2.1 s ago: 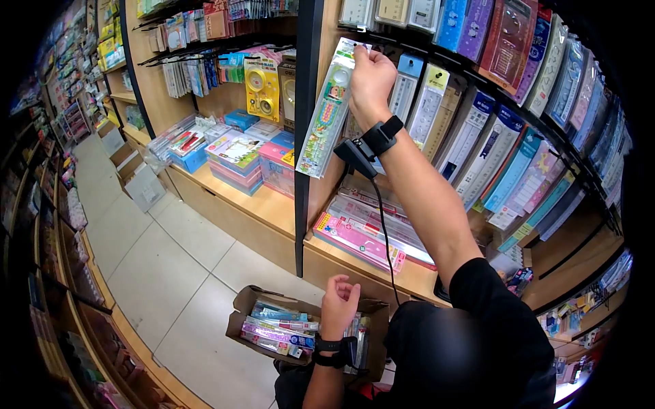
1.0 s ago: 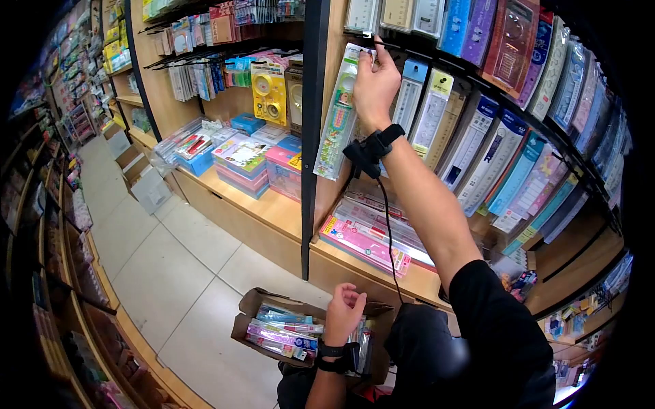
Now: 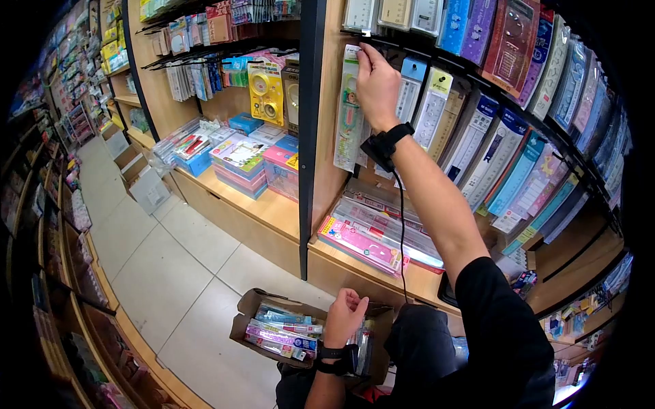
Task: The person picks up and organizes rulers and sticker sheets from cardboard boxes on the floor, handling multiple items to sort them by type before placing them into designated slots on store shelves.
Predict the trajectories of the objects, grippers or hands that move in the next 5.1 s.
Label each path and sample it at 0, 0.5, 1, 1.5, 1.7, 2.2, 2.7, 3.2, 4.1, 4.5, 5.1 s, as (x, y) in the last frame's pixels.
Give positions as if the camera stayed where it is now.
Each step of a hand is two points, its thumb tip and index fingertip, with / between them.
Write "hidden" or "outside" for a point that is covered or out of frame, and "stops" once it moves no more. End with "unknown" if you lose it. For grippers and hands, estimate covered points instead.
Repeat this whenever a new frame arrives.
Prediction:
bunch of blue ruler packs: hidden hidden hidden hidden hidden hidden hidden hidden (396, 300) (401, 303) (411, 329)
left hand: (365, 296)/(357, 295) (367, 297)/(357, 298) (367, 299)/(358, 299) (367, 299)/(358, 299) (368, 299)/(358, 299) (366, 301)/(357, 301) (285, 294)/(278, 294) (353, 318)/(346, 317) (368, 350)/(365, 351) (368, 352)/(362, 353) (385, 340)/(383, 334)
right hand: (363, 51)/(363, 42) (359, 51)/(357, 44) (363, 55)/(364, 46) (356, 74)/(356, 82) (360, 67)/(359, 79) (369, 65)/(369, 85) (342, 217)/(339, 207) (389, 286)/(384, 275) (416, 285)/(412, 281) (420, 278)/(416, 275) (402, 319)/(393, 318)

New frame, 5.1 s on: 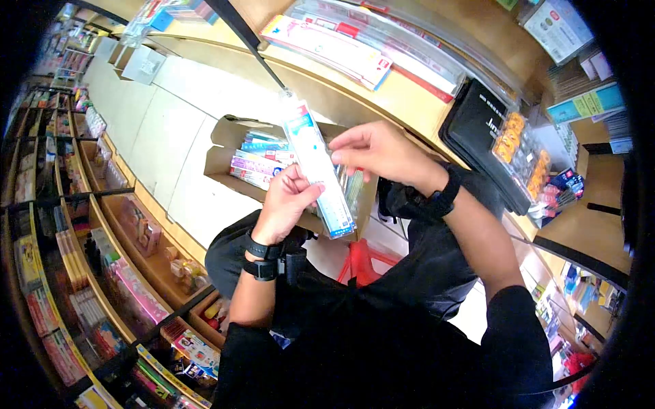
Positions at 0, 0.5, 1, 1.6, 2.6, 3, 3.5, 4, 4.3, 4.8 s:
bunch of blue ruler packs: (317, 169) (282, 160) (193, 212) (188, 225) (304, 269) (410, 301) (378, 297) (421, 319) (471, 379) (433, 293)
left hand: (321, 180)/(320, 170) (301, 167)/(308, 151) (170, 181)/(191, 166) (176, 174)/(188, 163) (333, 196)/(364, 188) (390, 200)/(399, 190) (407, 226)/(389, 192) (408, 232)/(397, 200) (411, 266)/(418, 234) (420, 284)/(431, 262)
right hand: (338, 150)/(333, 145) (305, 138)/(301, 138) (331, 181)/(339, 181) (328, 175)/(339, 180) (357, 190)/(351, 164) (394, 194)/(385, 171) (431, 177)/(394, 182) (402, 181)/(387, 199) (449, 200)/(424, 169) (437, 219)/(429, 181)

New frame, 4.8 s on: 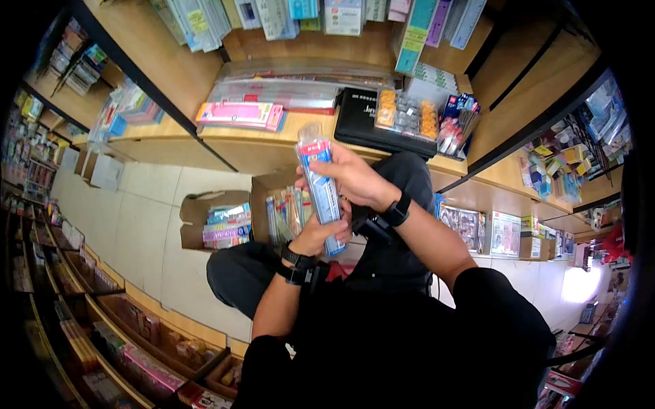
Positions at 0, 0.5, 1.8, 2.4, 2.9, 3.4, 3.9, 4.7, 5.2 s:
bunch of blue ruler packs: (323, 192) (319, 193) (219, 200) (460, 129) (479, 62) (482, 41) (473, 47) (448, 50) (407, 38)
left hand: (345, 221)/(347, 206) (335, 215)/(345, 207) (256, 199)/(249, 195) (471, 173)/(472, 163) (481, 121)/(470, 111) (480, 99)/(469, 83) (470, 85)/(467, 85) (448, 80)/(447, 87) (451, 87)/(437, 78)
right hand: (313, 161)/(302, 147) (311, 154)/(302, 147) (314, 96)/(318, 88) (468, 67)/(444, 55) (492, 12)/(478, 6) outside outside (456, 5)/outside (463, 10)/(465, 6)

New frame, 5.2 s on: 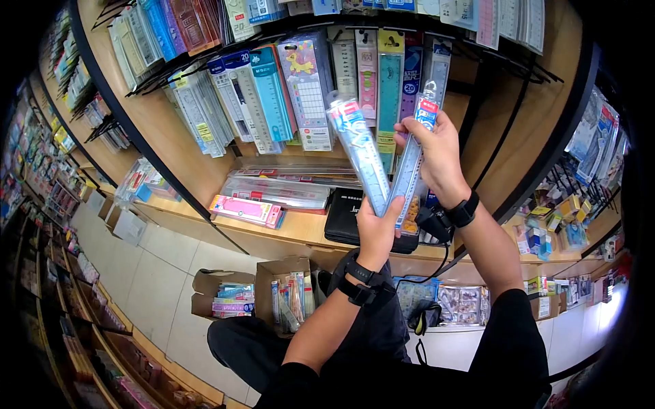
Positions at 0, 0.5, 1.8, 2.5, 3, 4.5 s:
bunch of blue ruler packs: (361, 155) (345, 166) (355, 159) (357, 159) (368, 144) (337, 172)
blue ruler pack with red header: (412, 164) (403, 158) (422, 149) (412, 149) (422, 136) (418, 116)
left hand: (401, 197)/(392, 188) (399, 198)/(386, 190) (417, 194)/(397, 181) (415, 196)/(401, 183) (423, 183)/(410, 170) (353, 198)/(368, 196)
right hand: (406, 116)/(412, 107) (415, 103)/(405, 91) (419, 81)/(423, 66) (423, 77)/(414, 67) (435, 58)/(424, 58) (432, 69)/(437, 63)

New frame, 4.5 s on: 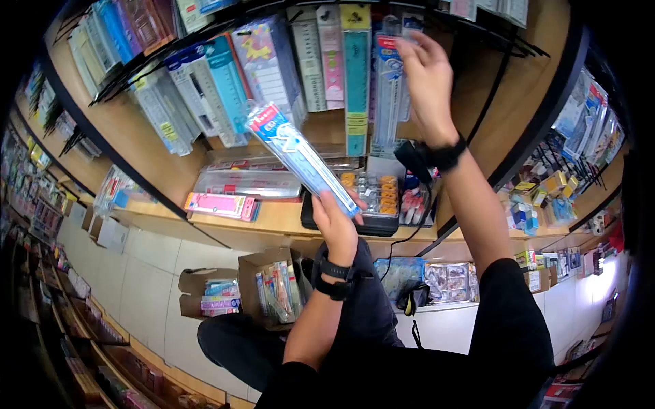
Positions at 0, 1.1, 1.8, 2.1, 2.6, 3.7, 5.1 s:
bunch of blue ruler packs: (303, 161) (347, 197) (368, 195) (368, 194) (369, 196) (376, 202) (377, 190)
blue ruler pack with red header: (387, 94) (392, 76) stops
left hand: (322, 188)/(339, 183) (366, 241)/(356, 230) (379, 248)/(372, 230) (375, 238)/(373, 227) (376, 237)/(373, 228) (376, 244)/(379, 230) (382, 232)/(378, 220)
right hand: (401, 43)/(407, 37) (373, 120)/(358, 112) (409, 106)/(365, 96) (411, 108)/(371, 96) (425, 113)/(394, 88) (419, 109)/(384, 94) (410, 98)/(396, 94)

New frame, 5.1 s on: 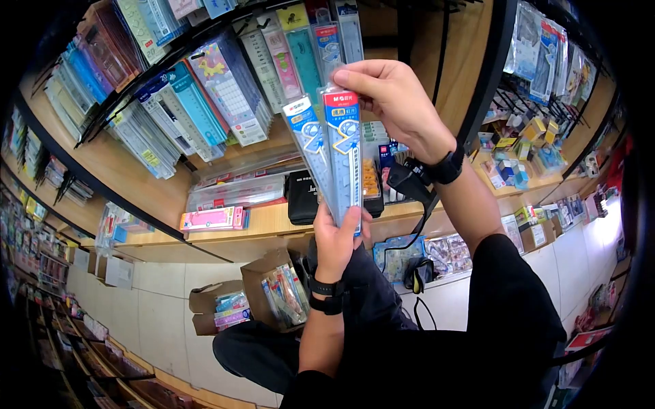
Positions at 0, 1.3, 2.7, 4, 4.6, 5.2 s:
bunch of blue ruler packs: (336, 164) (323, 92) (335, 95) hidden hidden hidden
left hand: (354, 204)/(349, 195) (347, 126)/(348, 124) (333, 134)/(349, 137) (268, 200)/(266, 200) (287, 295)/(277, 298) (280, 286)/(276, 290)
right hand: (340, 72)/(330, 73) (327, 12)/(322, 4) (326, 22)/(321, 26) (330, 10)/(333, 8) (404, 172)/(400, 172) (380, 194)/(378, 198)

